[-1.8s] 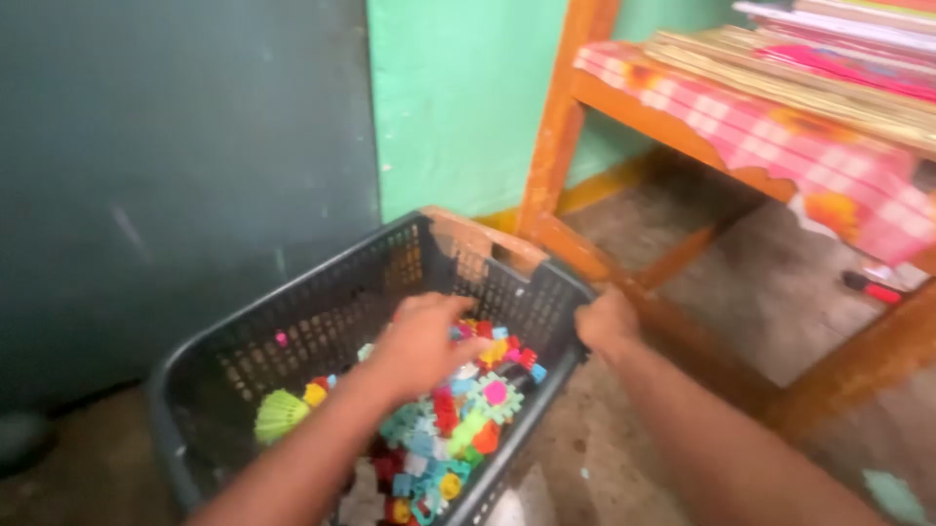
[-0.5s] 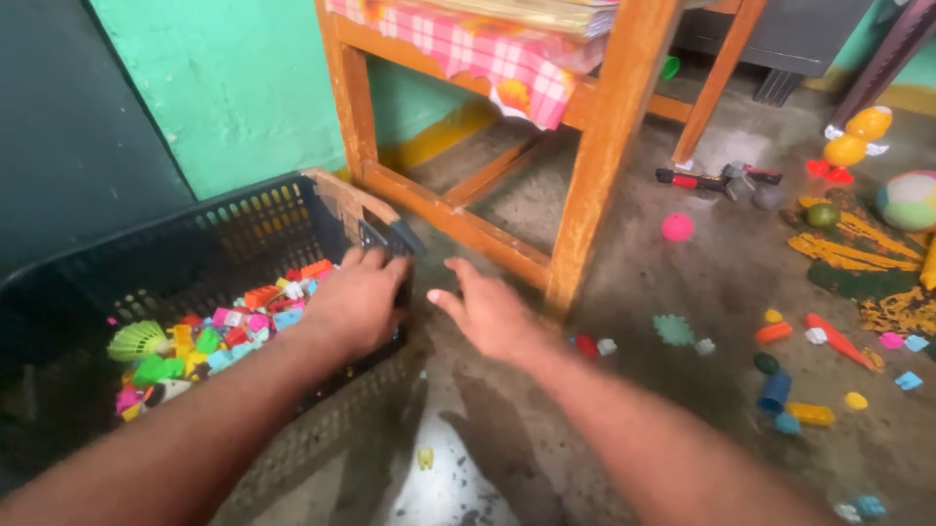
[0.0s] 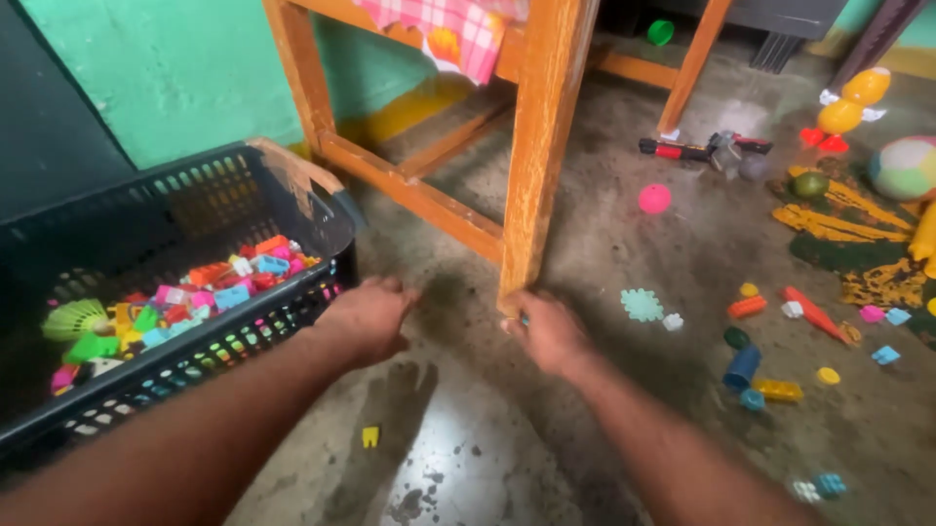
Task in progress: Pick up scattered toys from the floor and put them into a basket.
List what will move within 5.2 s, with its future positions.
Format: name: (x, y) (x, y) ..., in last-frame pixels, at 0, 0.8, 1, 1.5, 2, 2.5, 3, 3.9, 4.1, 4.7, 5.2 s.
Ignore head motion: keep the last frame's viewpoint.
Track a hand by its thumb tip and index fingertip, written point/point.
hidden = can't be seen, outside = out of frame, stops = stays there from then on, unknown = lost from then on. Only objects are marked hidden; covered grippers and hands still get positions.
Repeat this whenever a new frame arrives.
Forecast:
bunch of small yellow, blue and red toy pieces: (513, 316) (513, 316) (499, 335) (312, 250) (98, 206) (65, 206) hidden hidden hidden hidden hidden
left hand: (402, 346)/(417, 297) (392, 415)/(393, 419) (412, 396)/(402, 395) (327, 254)/(339, 249) (174, 249)/(191, 238) (176, 268)/(187, 260) (191, 285)/(182, 240) outside outside outside outside
right hand: (505, 323)/(509, 301) (523, 330)/(508, 317) (502, 339)/(494, 335) (370, 274)/(365, 244) (249, 247)/(256, 225) (236, 245)/(239, 195) (247, 262)/(233, 204) outside outside outside outside

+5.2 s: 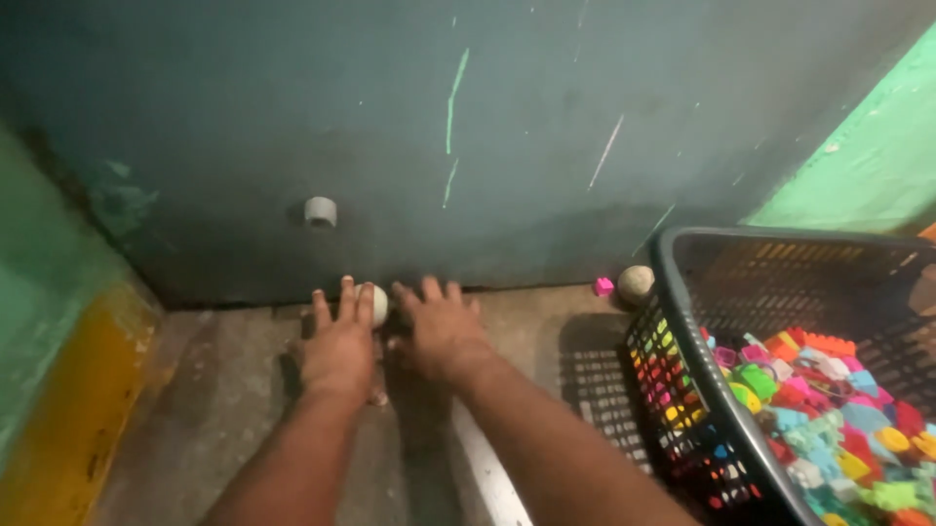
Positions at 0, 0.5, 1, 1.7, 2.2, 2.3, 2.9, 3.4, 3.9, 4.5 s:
dark plastic basket: (797, 387) (797, 387) (797, 387) (797, 387) (733, 400) (740, 405) (867, 410) (858, 408) (870, 392) (901, 417)
white ball: (373, 305) (383, 308) (511, 272) (749, 363) stops
grey-green ball: (432, 353) (455, 408) (712, 310) (891, 402) stops
worn beige ball: (636, 285) (636, 285) (636, 285) (636, 285) (636, 285) (636, 285) (636, 285) (636, 285) (630, 262) (604, 282)
left hand: (373, 397)/(365, 283) (394, 340)/(407, 317) (546, 296)/(517, 244) (817, 344)/(797, 279) (645, 313)/(622, 260) (637, 321)/(610, 270) (717, 431)/(687, 383) (602, 277)/(591, 250) (631, 287)/(642, 236) (612, 299)/(613, 259)
right hand: (395, 350)/(400, 285) (452, 434)/(443, 392) (676, 340)/(718, 261) (862, 399)/(875, 339) outside outside (761, 283)/(748, 268) (702, 269)/(698, 262) (692, 249)/(702, 234) (692, 251)/(704, 240)

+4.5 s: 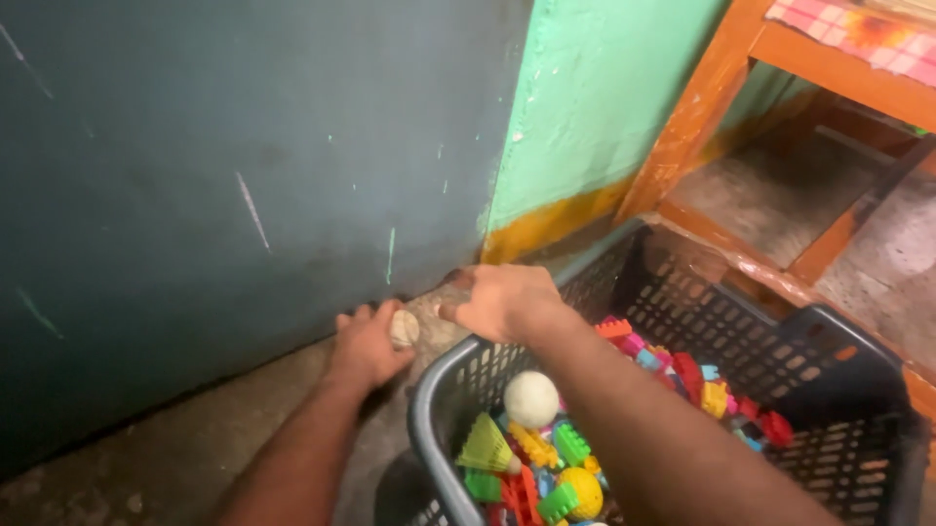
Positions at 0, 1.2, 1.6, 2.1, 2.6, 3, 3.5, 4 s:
dark plastic basket: (673, 394) (655, 416) (669, 395) (657, 397) outside outside hidden hidden
worn beige ball: (402, 329) outside stops
left hand: (411, 353)/(399, 305) (598, 271)/(603, 242) (591, 262)/(583, 252) (562, 271)/(550, 248) (740, 286)/(701, 262) outside outside outside
right hand: (439, 311)/(459, 279) (691, 320)/(720, 273) (840, 393)/(910, 357) (864, 350)/outside outside outside unknown

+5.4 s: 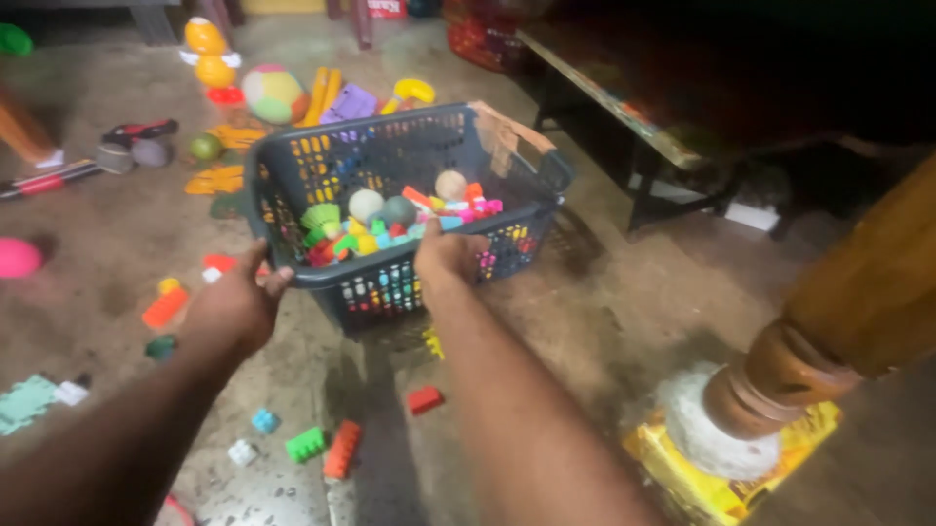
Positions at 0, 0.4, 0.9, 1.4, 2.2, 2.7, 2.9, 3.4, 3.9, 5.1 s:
dark plastic basket: (402, 212) (407, 234) (407, 234) (407, 234) (408, 240) (378, 307) stops
long orange block: (342, 449) (342, 449) (369, 453) (299, 385) (271, 275) (338, 301) (345, 370) stops
yellow spiky toy piece: (434, 343) (434, 343) (403, 365) (391, 382) hidden hidden hidden hidden hidden hidden
red block: (424, 399) (424, 399) (404, 421) (378, 449) (399, 387) (411, 349) (411, 348) hidden hidden hidden
thin red stick: (178, 508) (178, 508) (178, 508) (178, 508) (178, 508) (178, 508) (178, 508) (178, 508) (178, 508) (206, 501)
left hand: (280, 273)/(253, 245) (310, 462)/(293, 406) (332, 476)/(337, 462) (267, 432)/(247, 402) (240, 308)/(224, 276) (310, 341)/(298, 308) (293, 352)/(314, 307) (144, 387)/(159, 329) outside/(6, 498) outside
right hand: (430, 220)/(474, 244) (430, 351)/(465, 320) (413, 418)/(394, 399) (372, 453)/(368, 430) (373, 292)/(357, 294) (395, 336)/(386, 328) (402, 316)/(405, 303) (171, 362)/(169, 329) outside/(131, 486) (259, 443)/(257, 435)

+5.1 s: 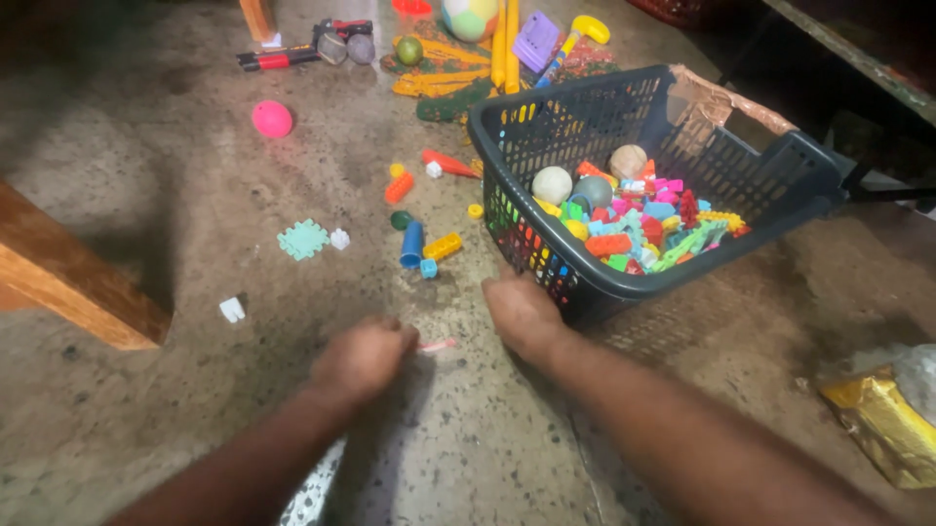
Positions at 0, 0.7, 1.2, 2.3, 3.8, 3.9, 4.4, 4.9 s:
dark plastic basket: (643, 197) (643, 197) (643, 197) (640, 181) (624, 170) (635, 163) (645, 163) (645, 163)
thin red stick: (434, 346) (384, 192) (604, 162) hidden hidden hidden hidden hidden
left hand: (401, 351)/(405, 348) (381, 232)/(383, 216) (562, 186)/(574, 167) (398, 221)/(354, 164) (296, 191)/(275, 150) (300, 178)/(292, 155) (325, 212)/(324, 202) (331, 279)/(328, 243)
right hand: (503, 302)/(495, 296) (477, 212)/(472, 194) (643, 148)/(635, 135) (466, 195)/(452, 130) (477, 173)/(474, 107) (479, 179)/(477, 103) (400, 181)/(401, 138) (398, 243)/(426, 217)

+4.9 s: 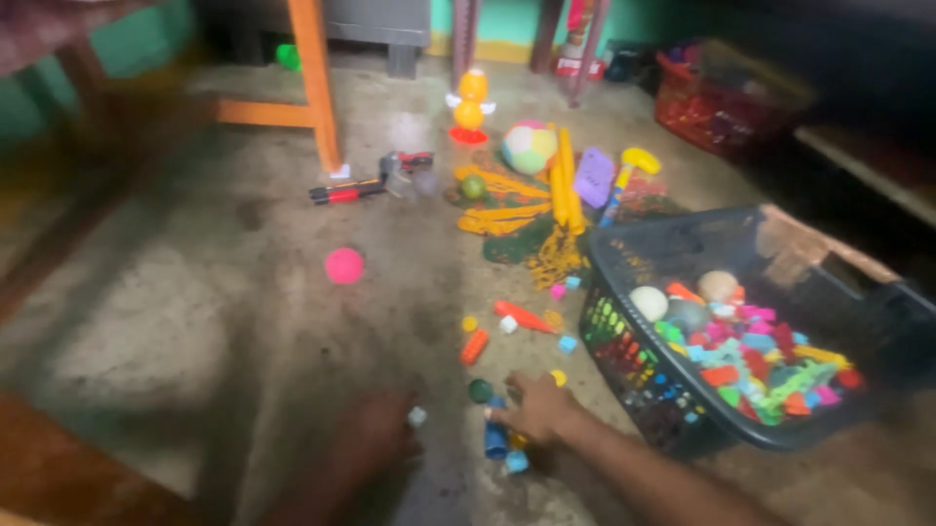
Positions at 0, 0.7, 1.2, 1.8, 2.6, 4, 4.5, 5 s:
dark plastic basket: (753, 329) (753, 329) (753, 329) (753, 329) (753, 329) (753, 329) (753, 329) (709, 335)
mint green puzzle piece: hidden hidden (499, 284) (701, 266) hidden (737, 379) stops
small white block: (417, 416) (446, 334) (470, 264) (628, 251) hidden hidden hidden hidden
blue plastic tube: (496, 431) (474, 385) (668, 233) (684, 303) (699, 372) stops
small white block: (295, 506) (295, 506) hidden hidden hidden hidden (657, 293) hidden
left hand: (412, 451)/(410, 407) (399, 427)/(400, 428) (489, 274)/(477, 252) (655, 259)/(635, 244) (626, 330)/(593, 297) (369, 388)/(388, 368) (624, 308)/(645, 278) (644, 332)/(604, 283)
right hand: (488, 416)/(510, 379) (473, 402)/(465, 371) (653, 242)/(648, 214) (719, 276)/(689, 273) (716, 285)/(723, 247) (458, 410)/(465, 405) (683, 302)/(676, 263) (698, 303)/(700, 280)

